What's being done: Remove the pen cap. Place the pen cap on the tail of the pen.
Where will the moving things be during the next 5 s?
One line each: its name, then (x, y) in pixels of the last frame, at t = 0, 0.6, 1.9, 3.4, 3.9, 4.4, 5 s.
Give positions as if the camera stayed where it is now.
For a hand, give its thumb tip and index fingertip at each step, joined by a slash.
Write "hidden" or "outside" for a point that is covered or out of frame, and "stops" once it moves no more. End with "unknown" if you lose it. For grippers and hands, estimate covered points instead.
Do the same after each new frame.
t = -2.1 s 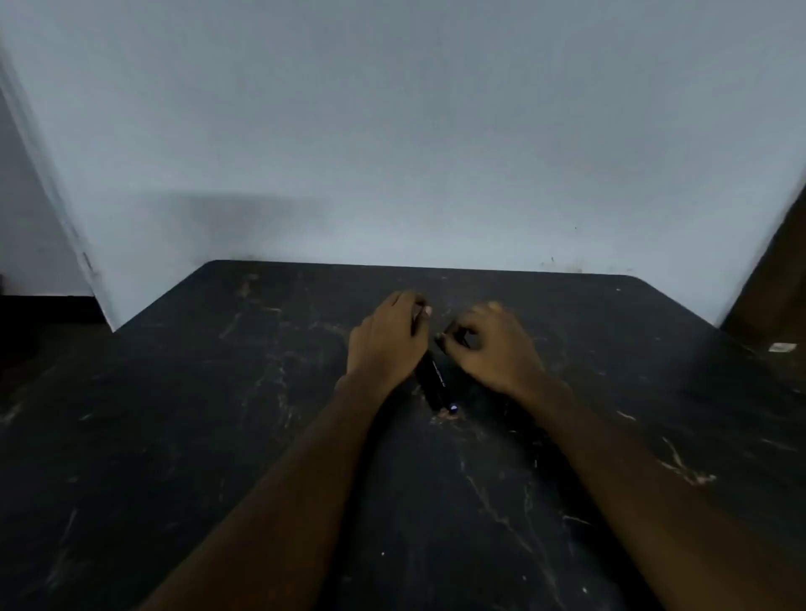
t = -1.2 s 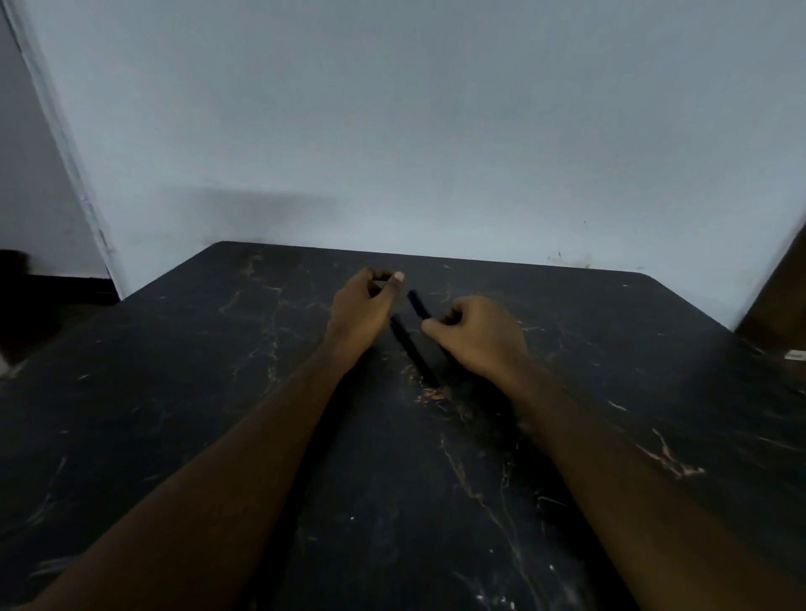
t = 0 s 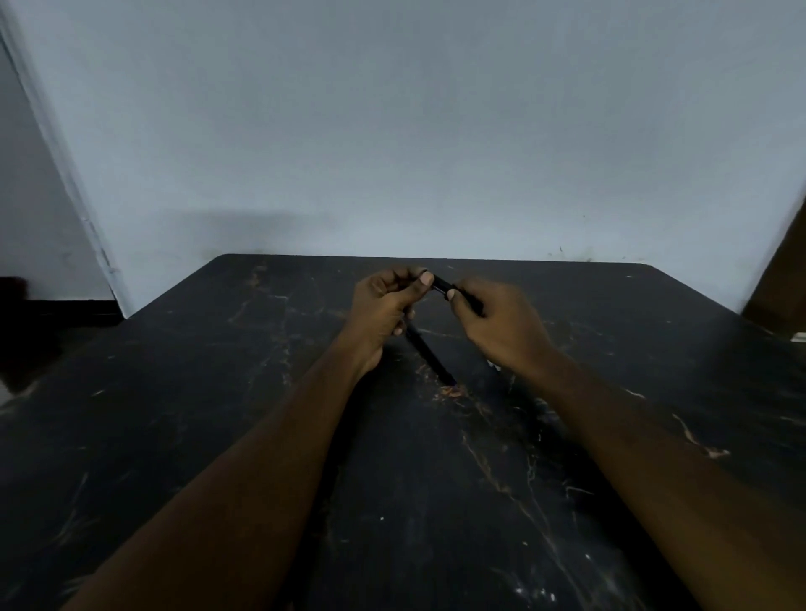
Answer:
black pen cap: (436, 282) (415, 271) hidden hidden hidden hidden hidden
black and blue pen grip section: hidden (445, 287) (434, 281) (429, 281) stops
left hand: (428, 278)/(427, 280) (401, 262)/(401, 269) (425, 268)/(428, 271) (427, 254)/(420, 270) stops

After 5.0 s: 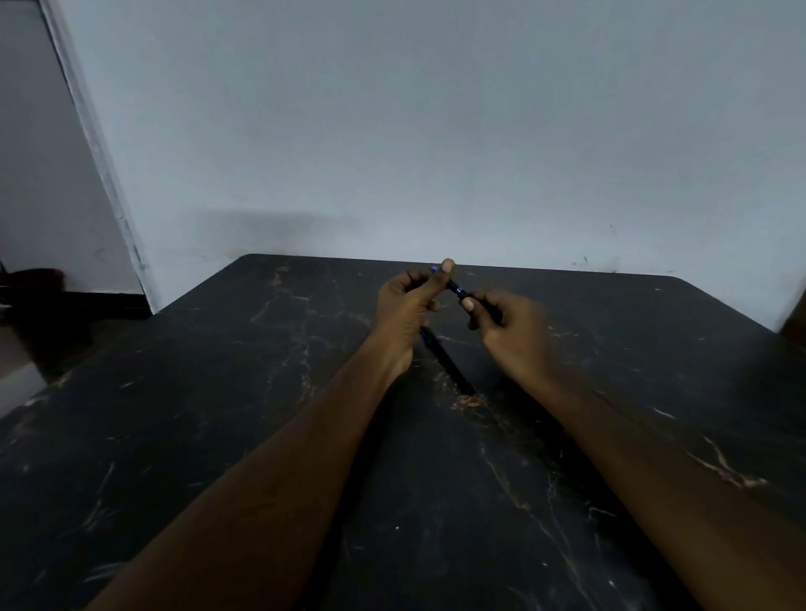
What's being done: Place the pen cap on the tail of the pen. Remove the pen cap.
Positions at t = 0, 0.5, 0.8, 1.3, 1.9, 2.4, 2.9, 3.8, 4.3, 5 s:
black pen with blue end: (482, 305) (483, 305) (484, 304) (487, 309) (489, 310) (489, 311) (486, 312) (489, 313) (546, 310) (550, 320)
black and blue pen grip section: (450, 283) (444, 280) (435, 275) (385, 302) (392, 329) stops
blue ink refill: hidden hidden hidden (454, 286) (456, 288) (456, 289) (453, 290) (444, 299) (519, 307) (522, 325)
left hand: (448, 264)/(443, 281) (438, 263)/(435, 277) (427, 257)/(427, 272) (397, 284)/(385, 292) (382, 312)/(389, 304) (413, 279)/(412, 292) (440, 272)/(440, 288) (423, 268)/(428, 281) (438, 275)/(436, 279) (439, 275)/(436, 284)
right hand: (468, 299)/(465, 316) (464, 303)/(462, 305) (465, 302)/(457, 282) (468, 303)/(463, 287) (470, 302)/(464, 288) (470, 303)/(463, 290) (465, 305)/(458, 291) (458, 310)/(468, 325) (519, 311)/(529, 326) (522, 326)/(541, 338)

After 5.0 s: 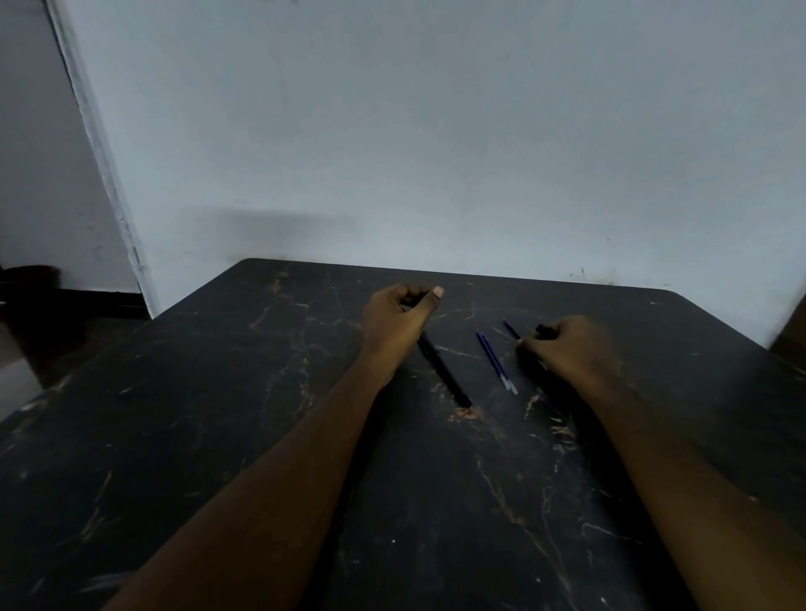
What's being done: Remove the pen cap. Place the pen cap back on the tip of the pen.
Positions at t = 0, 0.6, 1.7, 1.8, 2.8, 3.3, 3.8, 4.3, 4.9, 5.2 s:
black pen with blue end: (547, 333) (534, 325) (514, 319) (505, 319) (490, 325) (488, 325) (486, 324) (498, 317) stops
blue ink refill: (499, 362) (499, 362) (484, 333) (475, 324) (429, 292) (446, 300) (453, 302) (463, 290) stops
left hand: (438, 287)/(435, 296) (440, 288)/(438, 299) (442, 287)/(441, 301) (443, 286)/(444, 306) (388, 264)/(399, 277) (425, 275)/(431, 289) (446, 289)/(449, 303) (432, 293)/(426, 300) (405, 319)/(387, 323) (403, 320)/(390, 328)
right hand: (519, 338)/(537, 350) (511, 328)/(520, 330) (480, 324)/(503, 348) (472, 318)/(502, 348) (480, 317)/(479, 327) (469, 319)/(466, 315) (466, 318)/(469, 312) (483, 307)/(477, 319) stops

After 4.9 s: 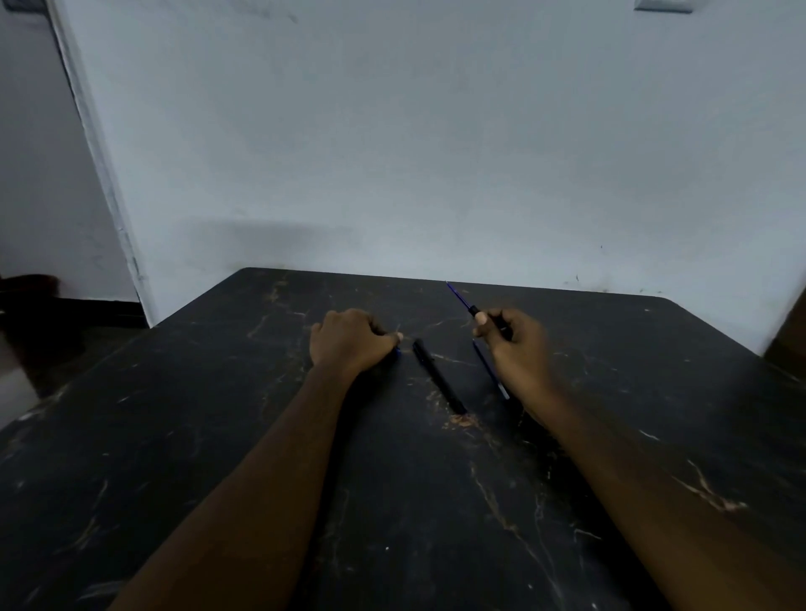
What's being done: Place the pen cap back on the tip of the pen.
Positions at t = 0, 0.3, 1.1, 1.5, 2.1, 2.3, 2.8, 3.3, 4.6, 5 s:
black pen with blue end: (495, 324) (496, 324) (487, 330) (485, 330) (482, 333) (477, 331) (481, 326) stops
black and blue pen grip section: hidden (398, 348) (399, 294) (409, 290) (422, 300) (435, 306) (445, 306) (445, 303) (454, 302) (456, 305)
blue ink refill: (460, 297) (461, 297) (449, 304) (442, 306) (447, 315) hidden hidden hidden hidden hidden
left hand: (401, 327)/(383, 331) (399, 328)/(386, 336) (391, 283)/(387, 282) (395, 281)/(396, 282) (411, 290)/(409, 286) (426, 299)/(422, 293) (435, 304)/(430, 296) (434, 285)/(432, 294) (442, 285)/(442, 296) (444, 294)/(450, 295)
right hand: (481, 312)/(474, 328) (481, 312)/(474, 325) (472, 318)/(469, 329) (469, 322)/(466, 328) (463, 326)/(463, 323) (459, 328)/(462, 319) (463, 323)/(466, 315) (464, 320)/(466, 311) (473, 316)/(471, 311) (474, 314)/(468, 331)

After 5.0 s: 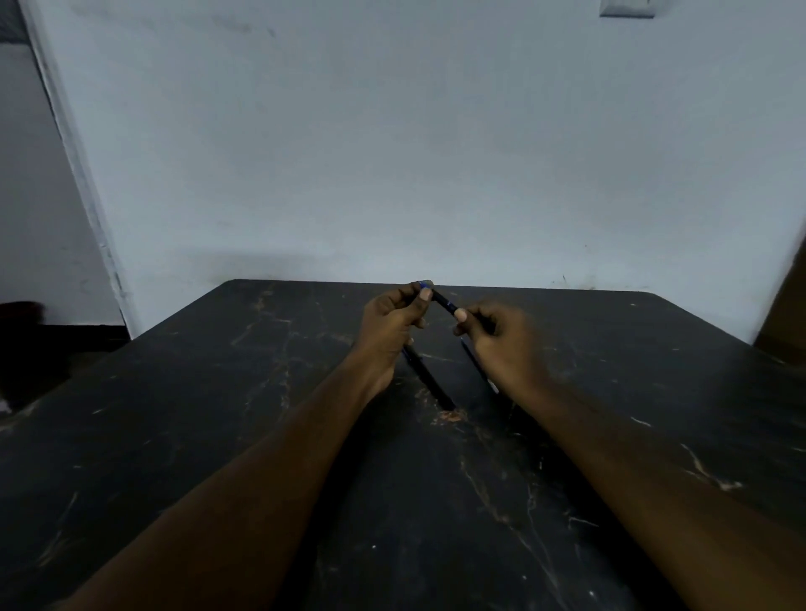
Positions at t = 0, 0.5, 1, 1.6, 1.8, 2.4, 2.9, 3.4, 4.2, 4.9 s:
black pen with blue end: (471, 319) (469, 318) (468, 317) (465, 317) (464, 315) (462, 314) (463, 314) (455, 320) stops
black pen cap: hidden hidden hidden hidden hidden hidden hidden (387, 289) (425, 304) (424, 305)
left hand: (428, 290)/(434, 291) (429, 286)/(434, 292) (429, 286)/(430, 299) (426, 288)/(431, 295) (425, 286)/(429, 293) (388, 335)/(375, 339) (369, 330)/(366, 315) (372, 286)/(375, 275) (415, 296)/(416, 286) (411, 300)/(415, 289)

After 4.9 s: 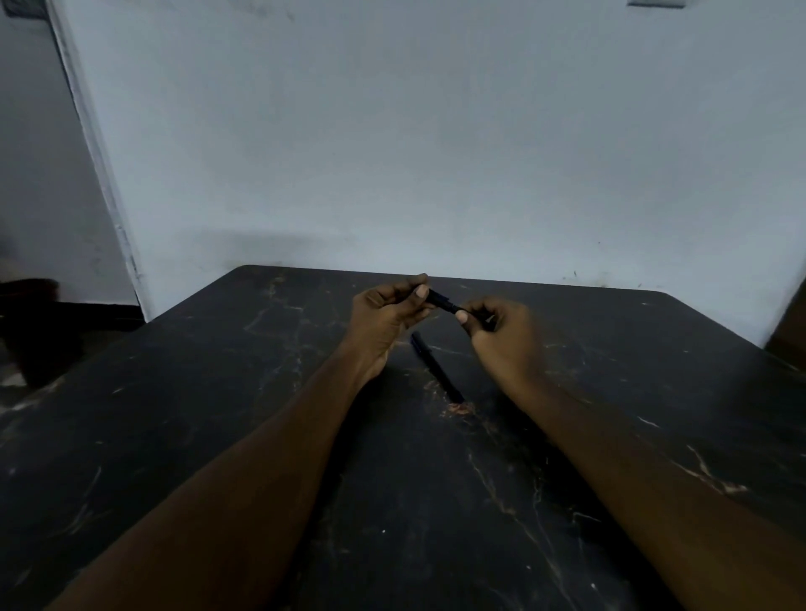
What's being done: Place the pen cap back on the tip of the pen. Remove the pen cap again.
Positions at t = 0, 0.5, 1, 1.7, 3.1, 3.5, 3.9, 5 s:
black pen with blue end: (463, 314) (461, 314) (547, 311) (542, 348) (549, 351) (549, 351) (549, 351) hidden
black pen cap: (437, 300) (436, 299) (527, 293) (527, 330) (533, 329) (533, 329) (533, 329) hidden
black pen: (437, 368) (437, 368) (437, 368) (437, 368) (447, 337) (465, 317) (464, 317) (493, 311)
black pen cap: (419, 345) (419, 345) (419, 345) (419, 345) (427, 322) (440, 304) (443, 305) (415, 300)
left hand: (424, 293)/(428, 283) (423, 289)/(422, 278) (430, 303)/(429, 296) (435, 305)/(434, 300) (417, 295)/(416, 296) (428, 292)/(428, 291) (433, 296)/(434, 288) (403, 285)/(400, 290)
right hand: (459, 310)/(458, 314) (455, 311)/(458, 314) (543, 306)/(546, 312) (535, 341)/(542, 353) (445, 335)/(455, 346) (458, 316)/(464, 320) (455, 315)/(456, 327) (484, 314)/(491, 332)

